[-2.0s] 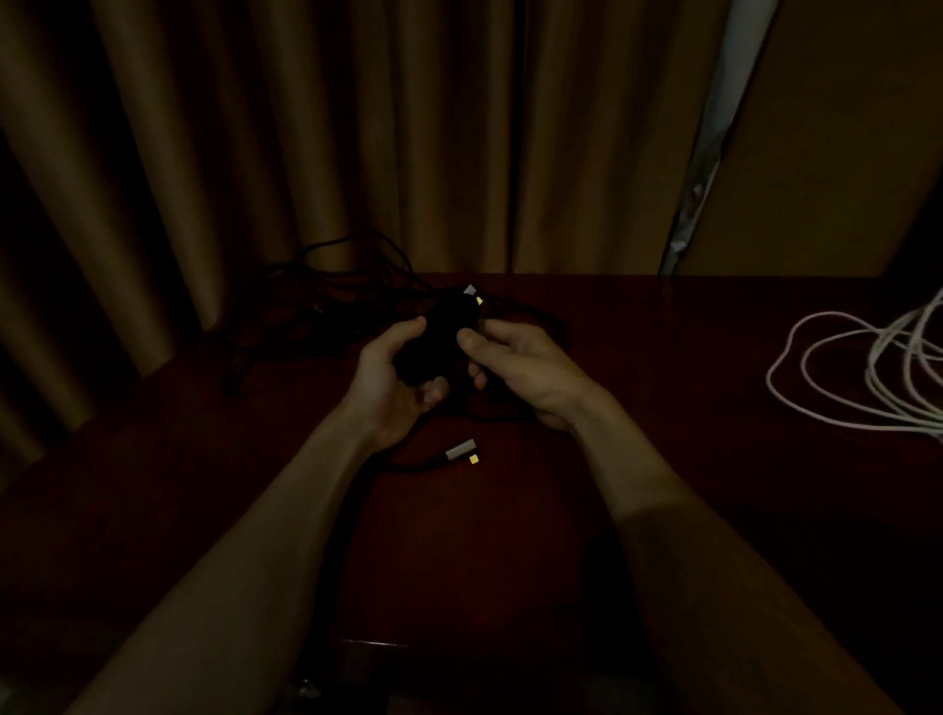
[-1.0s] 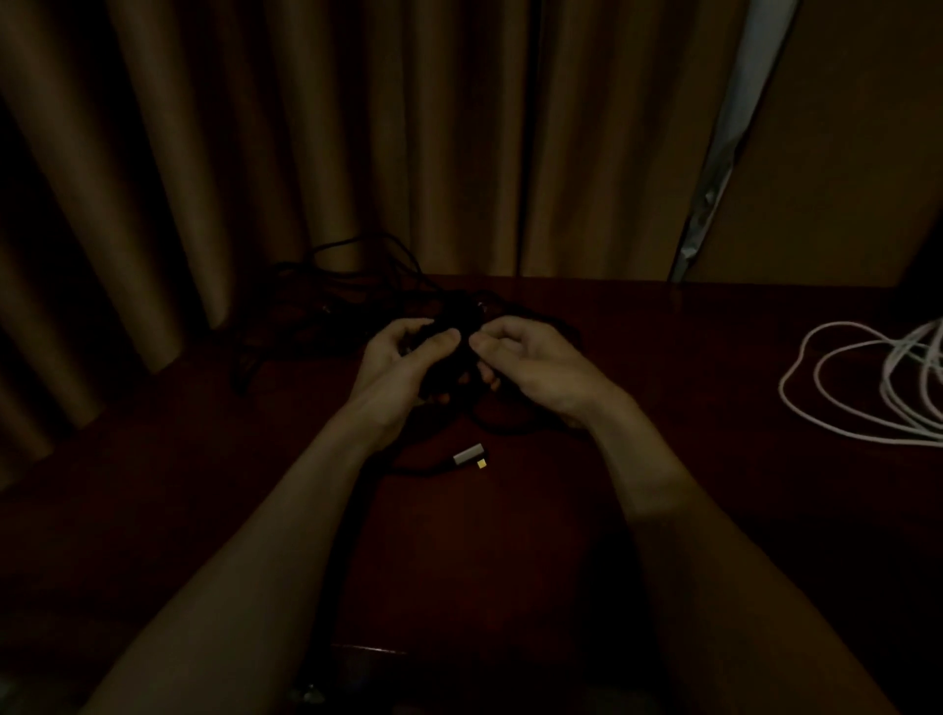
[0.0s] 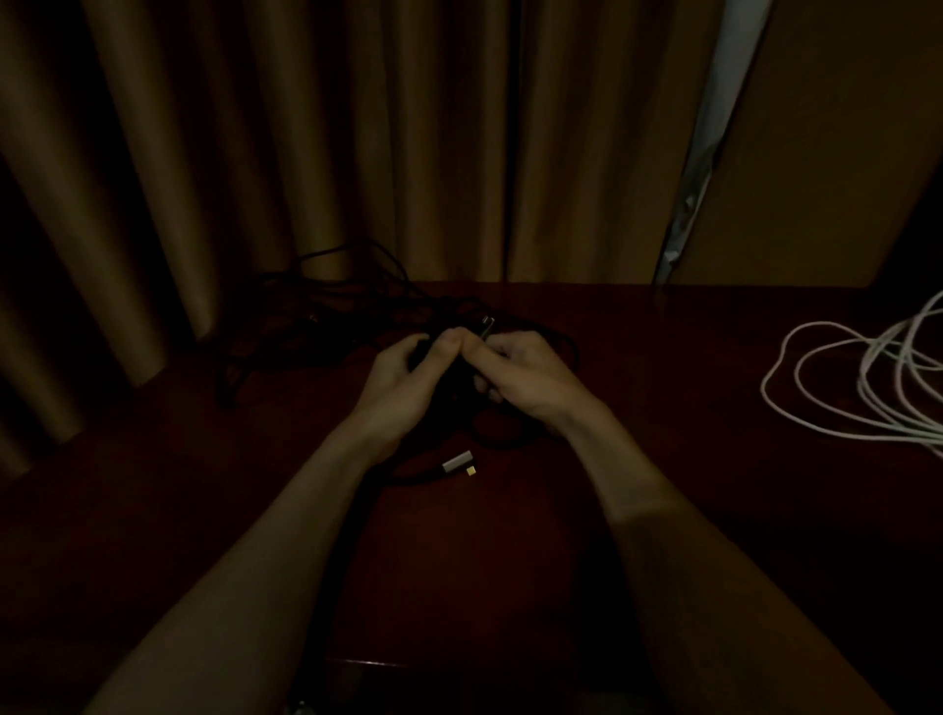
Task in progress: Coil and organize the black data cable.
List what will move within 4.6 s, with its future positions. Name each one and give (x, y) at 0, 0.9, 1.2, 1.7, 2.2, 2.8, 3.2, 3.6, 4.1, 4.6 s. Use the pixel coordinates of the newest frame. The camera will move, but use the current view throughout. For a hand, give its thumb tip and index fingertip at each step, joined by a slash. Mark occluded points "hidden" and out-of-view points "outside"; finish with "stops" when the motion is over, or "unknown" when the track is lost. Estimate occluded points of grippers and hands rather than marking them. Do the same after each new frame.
coiled black data cable: (449, 369) (451, 368) (457, 361) (449, 365) (435, 365) (442, 350) (424, 350) (426, 357) (444, 356) (435, 360)
left hand: (455, 331)/(467, 349) (436, 319)/(467, 357) (483, 380)/(462, 342) (462, 351)/(457, 362) (435, 332)/(472, 356) (466, 361)/(446, 318) (418, 324)/(444, 334) (413, 324)/(470, 345) (468, 359)/(455, 331) (431, 332)/(437, 345)
right hand: (453, 331)/(475, 384) (455, 344)/(462, 379) (462, 327)/(471, 371) (468, 338)/(475, 387) (460, 340)/(463, 371) (463, 339)/(472, 380) (460, 351)/(465, 371) (453, 350)/(448, 362) (471, 352)/(464, 371) (507, 346)/(494, 346)

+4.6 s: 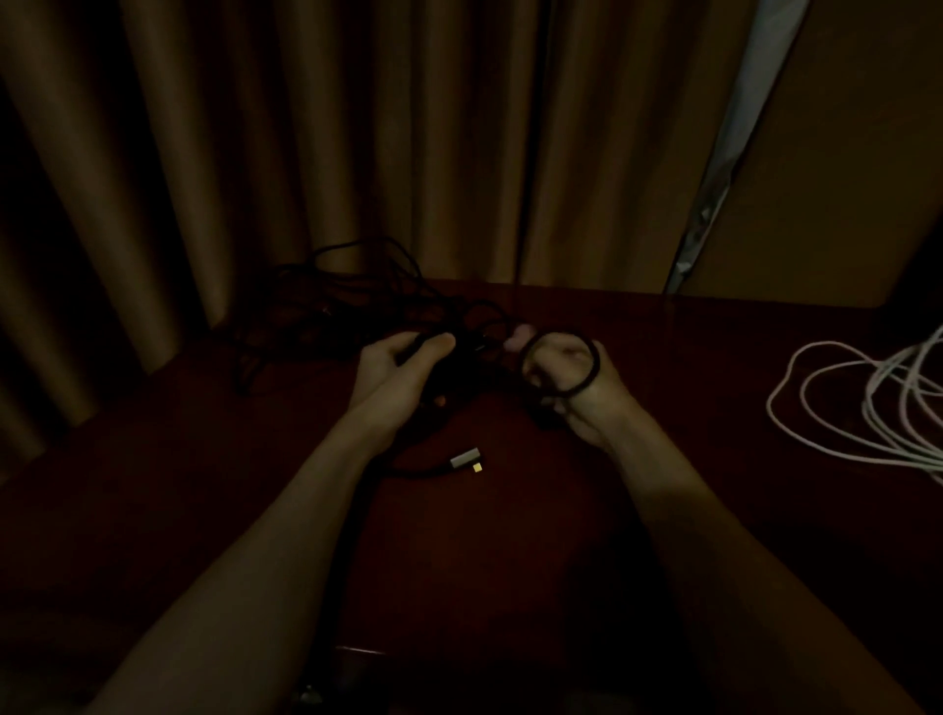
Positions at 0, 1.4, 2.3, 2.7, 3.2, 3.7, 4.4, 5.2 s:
coiled black data cable: (449, 361) (474, 342) (451, 353) (469, 367) (465, 356) (452, 370) (448, 371) (467, 365)
left hand: (448, 333)/(452, 347) (468, 292)/(494, 314) (445, 326)/(461, 335) (452, 329)/(493, 356) (490, 366)/(477, 331) (453, 340)/(474, 355) (455, 349)/(452, 345) (469, 361)/(461, 337)
right hand: (521, 351)/(508, 350) (493, 315)/(490, 361) (487, 343)/(483, 365) (476, 344)/(490, 376) (471, 358)/(493, 378) (488, 354)/(486, 362) (480, 357)/(473, 353) (484, 364)/(485, 339)

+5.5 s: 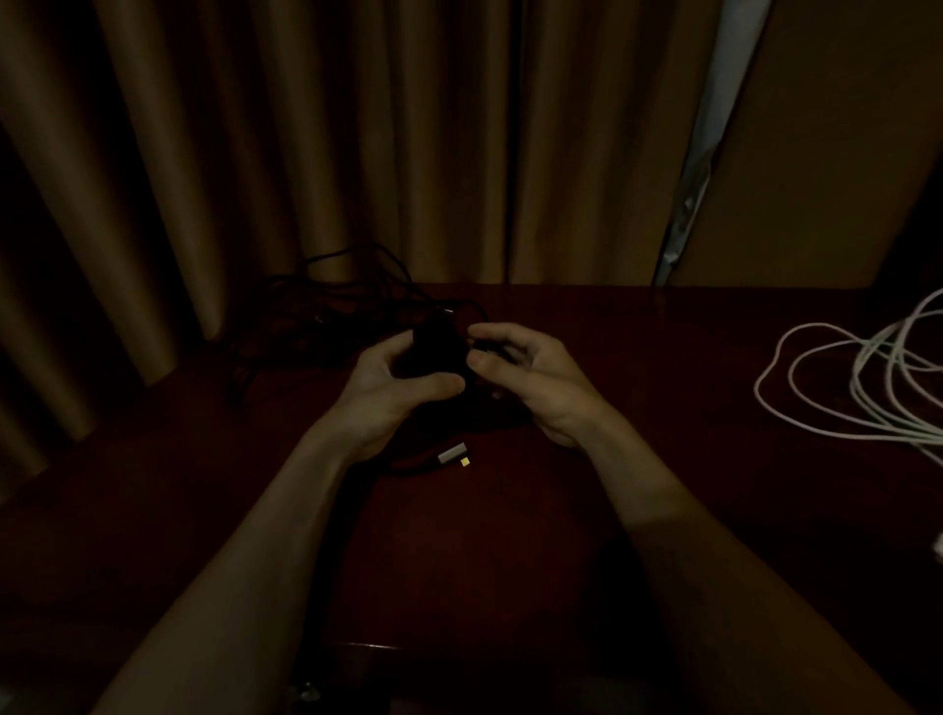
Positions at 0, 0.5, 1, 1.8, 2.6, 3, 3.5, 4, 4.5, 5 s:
coiled black data cable: (442, 361) (466, 395) (463, 380) (461, 383) (444, 352) (449, 361) (461, 360) (439, 360) (459, 363) (452, 361)
left hand: (463, 384)/(461, 344) (475, 424)/(482, 358) (486, 420)/(463, 341) (480, 417)/(450, 362) (460, 354)/(448, 331) (441, 326)/(475, 337) (484, 376)/(462, 330) (422, 324)/(466, 351) (485, 385)/(459, 335) (459, 358)/(454, 343)
right hand: (472, 354)/(468, 329) (485, 334)/(478, 324) (456, 363)/(463, 316) (449, 403)/(443, 336) (465, 353)/(471, 349) (468, 360)/(453, 356) (469, 339)/(503, 377) (461, 349)/(461, 375) (462, 351)/(497, 379) (474, 355)/(483, 378)

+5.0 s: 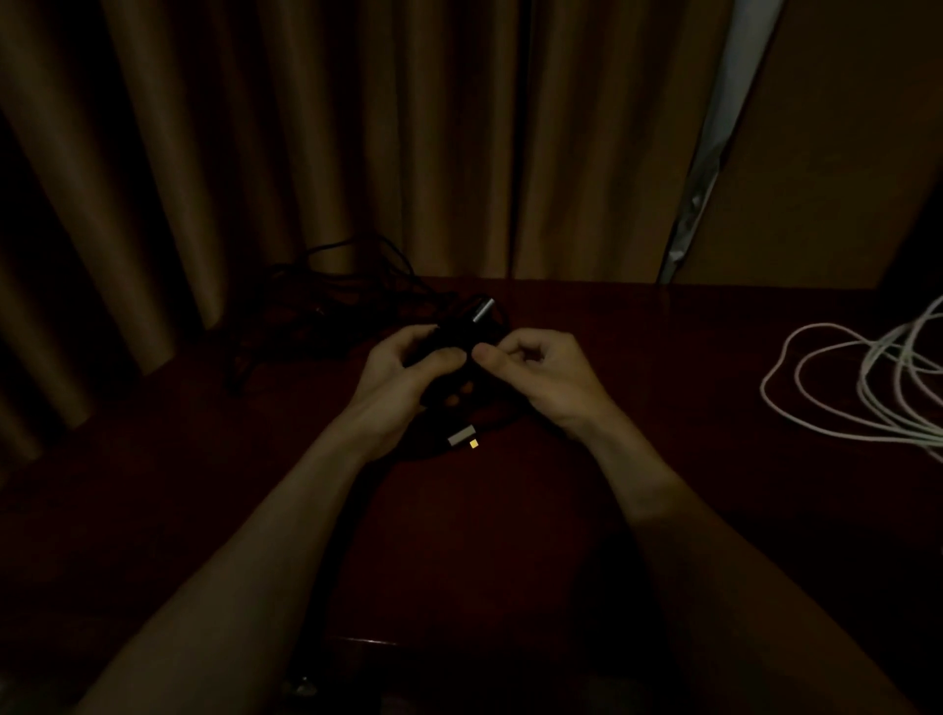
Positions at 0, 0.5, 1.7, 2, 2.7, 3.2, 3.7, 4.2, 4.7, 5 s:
left hand: (462, 352)/(457, 336) (450, 323)/(485, 340) (432, 307)/(475, 326) (472, 347)/(462, 305) (419, 310)/(465, 325) (484, 347)/(462, 325) (420, 305)/(475, 326) (440, 313)/(455, 337) (417, 303)/(464, 321) (417, 302)/(448, 327)
right hand: (478, 349)/(487, 373) (478, 331)/(469, 356) (483, 328)/(458, 339) (473, 338)/(468, 348) (477, 332)/(474, 351) (478, 333)/(471, 349) (486, 325)/(470, 346) (469, 351)/(472, 358) (482, 336)/(458, 362) (473, 335)/(473, 364)

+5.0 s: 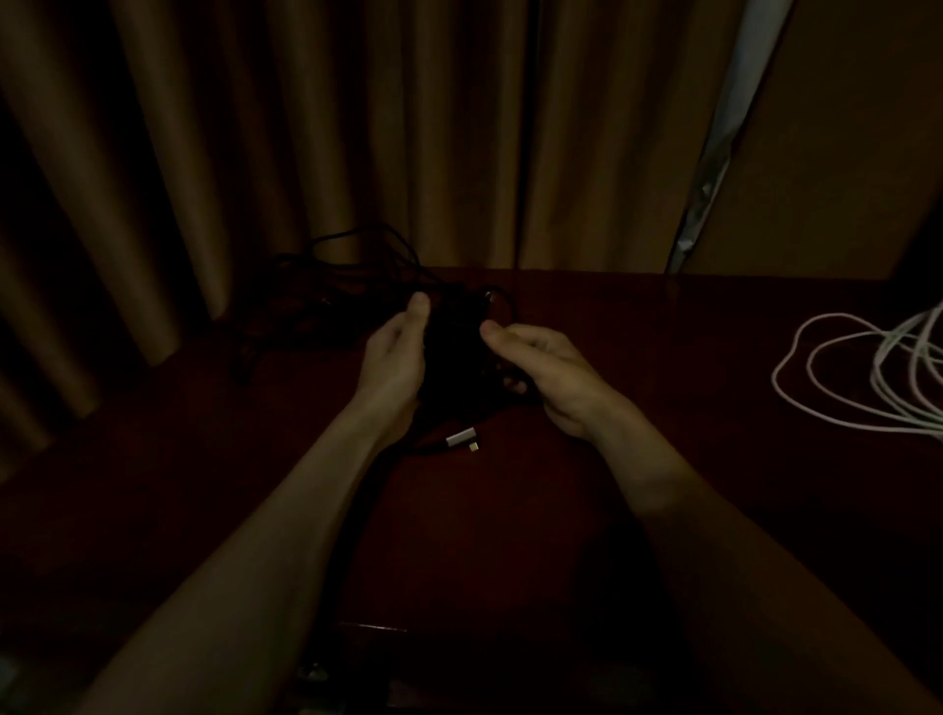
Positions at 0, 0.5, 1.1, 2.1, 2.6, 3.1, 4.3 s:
left hand: (425, 290)/(456, 316) (436, 302)/(459, 323) (445, 297)/(470, 329) (479, 344)/(487, 338) (426, 304)/(466, 324) (461, 313)/(464, 329) (429, 317)/(478, 334)

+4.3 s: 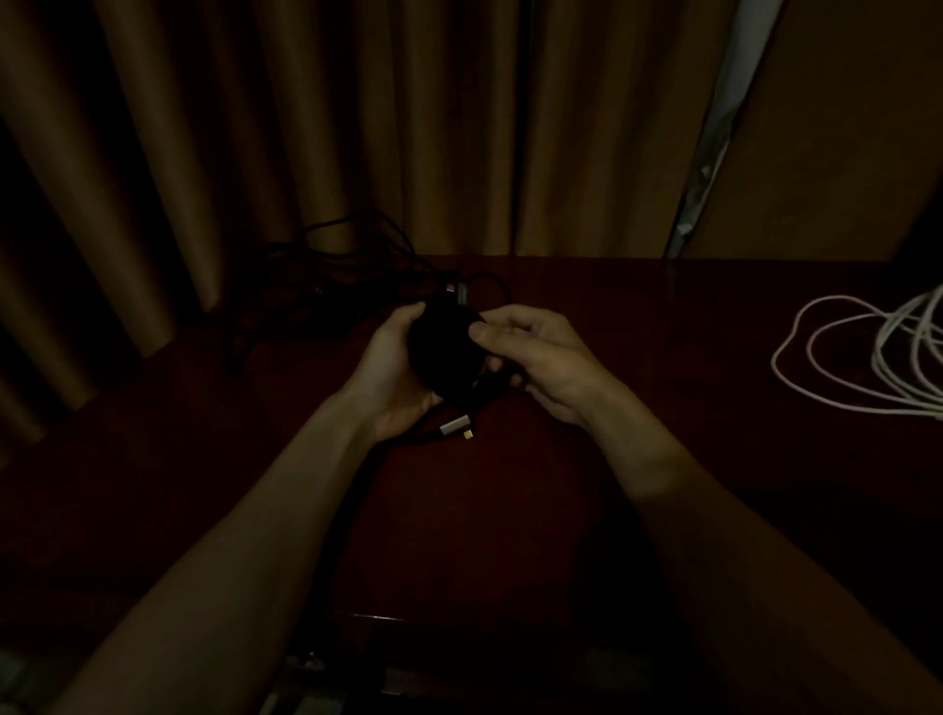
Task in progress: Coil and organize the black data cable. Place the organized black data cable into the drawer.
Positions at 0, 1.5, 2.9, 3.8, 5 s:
coiled black data cable: (446, 348) (452, 344) (455, 347) (471, 349) (351, 611)
left hand: (422, 304)/(472, 321) (484, 367)/(464, 313) (490, 373)/(475, 322) (486, 391)/(463, 310) (263, 672)/(248, 640)
right hand: (470, 328)/(468, 327) (504, 301)/(487, 313) (469, 335)/(460, 303) (457, 357)/(460, 316) (321, 689)/(360, 526)

